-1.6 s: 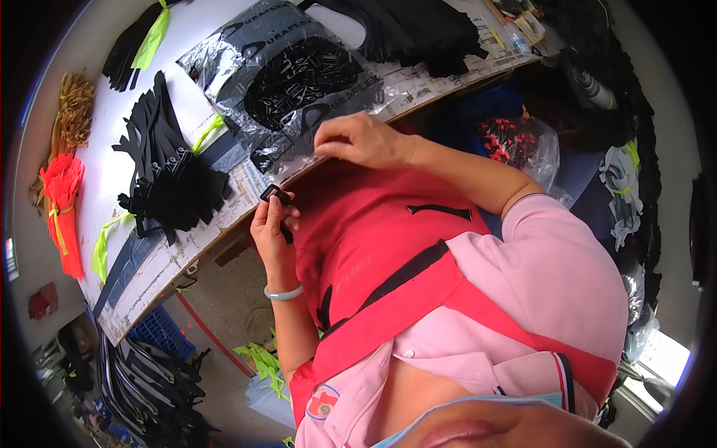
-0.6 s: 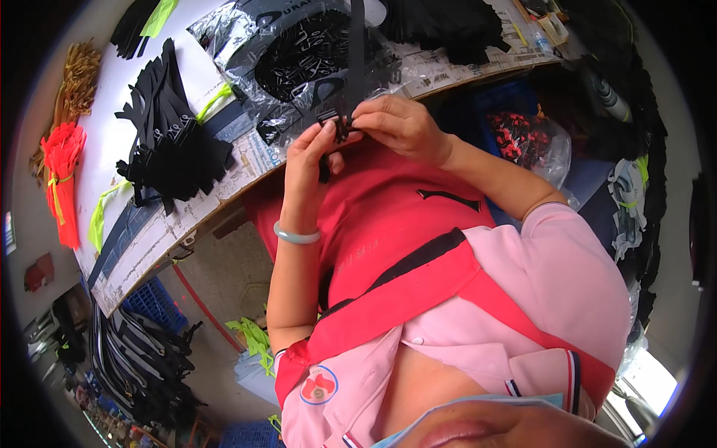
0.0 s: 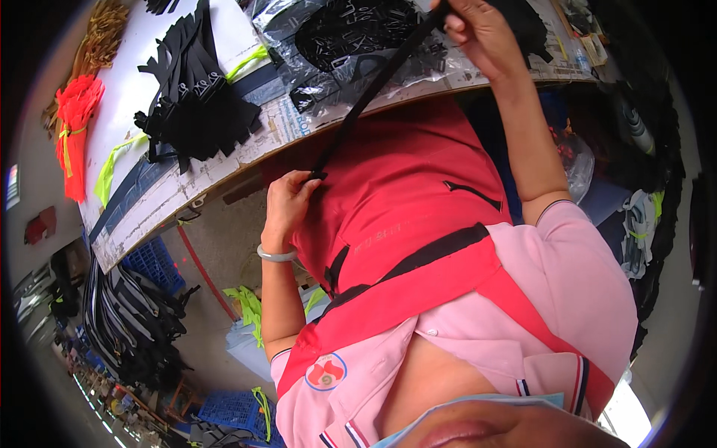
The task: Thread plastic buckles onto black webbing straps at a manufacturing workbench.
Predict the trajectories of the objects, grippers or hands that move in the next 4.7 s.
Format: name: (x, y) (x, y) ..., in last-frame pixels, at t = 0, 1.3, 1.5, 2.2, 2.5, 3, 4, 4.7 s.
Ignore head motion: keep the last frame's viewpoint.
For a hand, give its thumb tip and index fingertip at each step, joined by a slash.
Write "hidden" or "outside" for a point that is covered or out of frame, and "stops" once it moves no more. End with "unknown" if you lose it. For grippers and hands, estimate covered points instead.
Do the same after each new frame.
black webbing strap: (379, 84) (335, 97) (372, 125) (364, 164) (357, 159) (344, 168) hidden hidden
black plastic buckle: (317, 176) (283, 145) (290, 139) (301, 134) (294, 133) (297, 141) hidden hidden
left hand: (315, 183)/(312, 178) (283, 147)/(291, 151) (286, 143)/(297, 149) (305, 141)/(308, 148) (299, 143)/(297, 140) (297, 154)/(292, 144) (156, 129)/(157, 123) (274, 141)/(314, 136)
right hand: outside (386, 21)/(367, 15) outside (329, 144)/(336, 147) (321, 140)/(328, 144) (303, 133)/(307, 138) (262, 116)/(261, 120) (314, 139)/(318, 142)

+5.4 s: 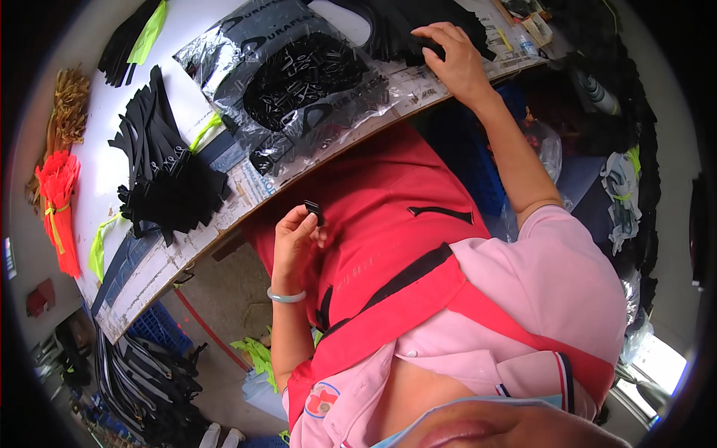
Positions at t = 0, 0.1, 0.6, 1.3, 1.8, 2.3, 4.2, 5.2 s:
black webbing strap: hidden (418, 40) (331, 100) (285, 145) (273, 245) (275, 243) (301, 268) (232, 167)
black plastic buckle: (314, 209) (318, 206) (322, 153) (283, 237) (237, 241) (242, 244) (256, 253) hidden
left hand: (314, 214)/(316, 212) (318, 212)/(322, 209) (317, 167)/(325, 156) (289, 248)/(283, 242) (243, 253)/(239, 245) (252, 254)/(248, 245) (263, 263)/(261, 253) (219, 145)/(210, 136)
right hand: (429, 50)/(419, 33) (431, 43)/(423, 28) (349, 169)/(341, 168) outside (252, 239)/(254, 243) (252, 238)/(259, 243) (248, 235)/(259, 237) (276, 165)/(270, 170)

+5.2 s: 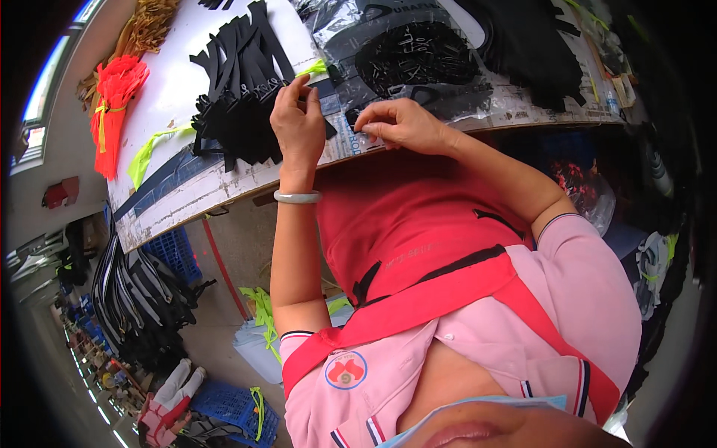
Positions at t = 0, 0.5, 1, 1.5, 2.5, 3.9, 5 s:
handful of black plastic buckles: hidden hidden (400, 55) (369, 92) (375, 172) (405, 190) hidden
black plastic buckle: hidden hidden hidden hidden (387, 140) (416, 157) (341, 181)
black webbing strap: hidden hidden hidden hidden hidden (501, 63) (392, 111)
left hand: (315, 91)/(309, 79) (417, 81)/(400, 49) (407, 62)/(403, 42) (380, 80)/(375, 67) (369, 147)/(375, 128) (413, 159)/(425, 162) (344, 189)/(336, 181)
right hand: (369, 129)/(360, 131) (391, 189)/(383, 189) (388, 197)/(380, 195) (406, 142)/(395, 145) (404, 131)/(400, 144) (513, 74)/(504, 72) (443, 16)/(428, 13)

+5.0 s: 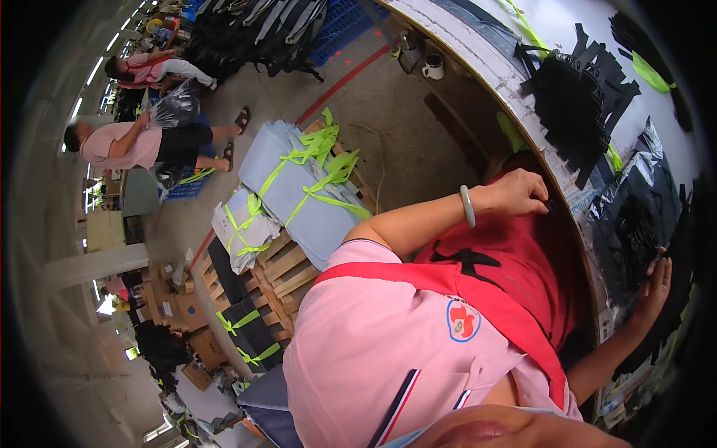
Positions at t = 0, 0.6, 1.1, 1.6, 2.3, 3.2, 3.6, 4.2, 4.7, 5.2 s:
handful of black plastic buckles: hidden hidden hidden hidden (531, 209) (521, 193) (525, 208) (577, 135) (548, 176) (543, 202)
black plastic buckle: (548, 206) (566, 201) (566, 199) (562, 212) (565, 192) (553, 180) (556, 203) (607, 125) hidden hidden
black webbing strap: (605, 237) (556, 244) (552, 245) (564, 229) (584, 277) (551, 163) (519, 209) (628, 131) (610, 144) (611, 148)
left hand: (544, 210)/(544, 200) (558, 206)/(560, 201) (557, 207)/(560, 200) (555, 218)/(566, 209) (562, 195)/(559, 200) (540, 176)/(548, 183) (546, 199)/(550, 203) (602, 129)/(600, 126) (570, 159)/(571, 157) (569, 168)/(571, 183)
right hand: (662, 262)/(661, 249) (566, 220)/(558, 225) (568, 221)/(559, 226) (579, 220)/(573, 214) (647, 260)/(642, 254) (563, 220)/(554, 220) (558, 220)/(551, 229) (655, 146)/(658, 143) (590, 168)/(596, 157) (560, 190)/(558, 186)

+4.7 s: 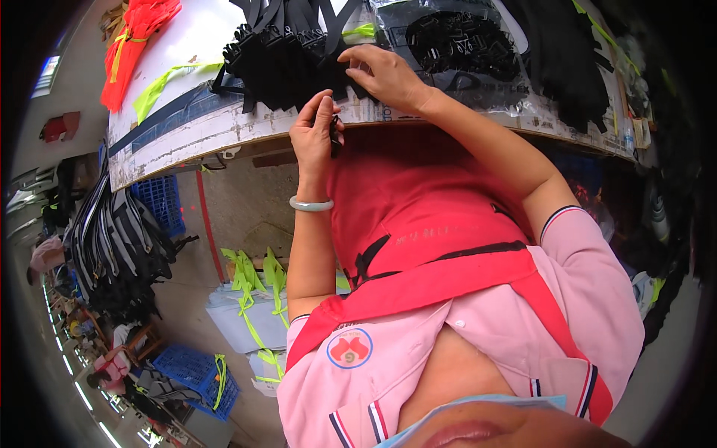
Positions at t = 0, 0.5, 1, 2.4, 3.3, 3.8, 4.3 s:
handful of black plastic buckles: (335, 132) (356, 152) (378, 167) hidden (375, 172) stops
black plastic buckle: hidden (350, 123) (383, 116) (389, 162) (370, 121) (392, 136) (370, 128)
black webbing strap: hidden hidden hidden (442, 120) (413, 168) (414, 169) (433, 171)
left hand: (326, 99)/(330, 91) (330, 109)/(357, 104) (387, 132)/(378, 110) (397, 169)/(397, 165) (379, 140)/(378, 133) (376, 135)/(391, 145) (368, 131)/(374, 136)
right hand: (352, 72)/(345, 58) (352, 128)/(351, 124) (400, 113)/(391, 123) (494, 73)/(476, 73) (413, 141)/(406, 145) (404, 145)/(399, 133) (420, 143)/(423, 153)

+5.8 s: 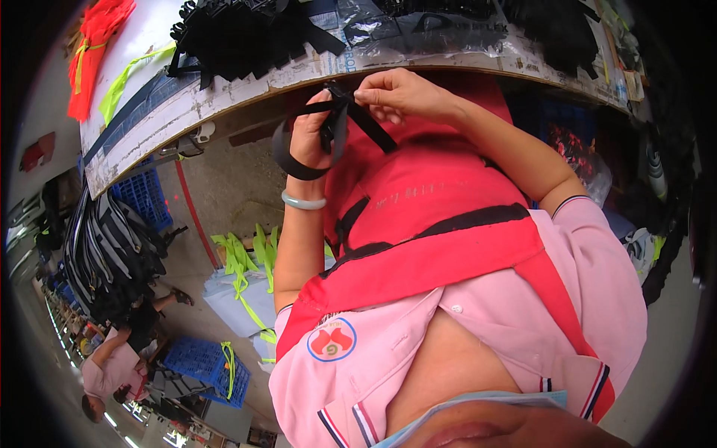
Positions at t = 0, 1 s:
handful of black plastic buckles: (327, 134) (265, 80)
black webbing strap: (287, 151) outside
left hand: (324, 98)/(335, 95) (254, 40)/(245, 35)
right hand: (360, 104)/(369, 112) (298, 30)/(301, 17)

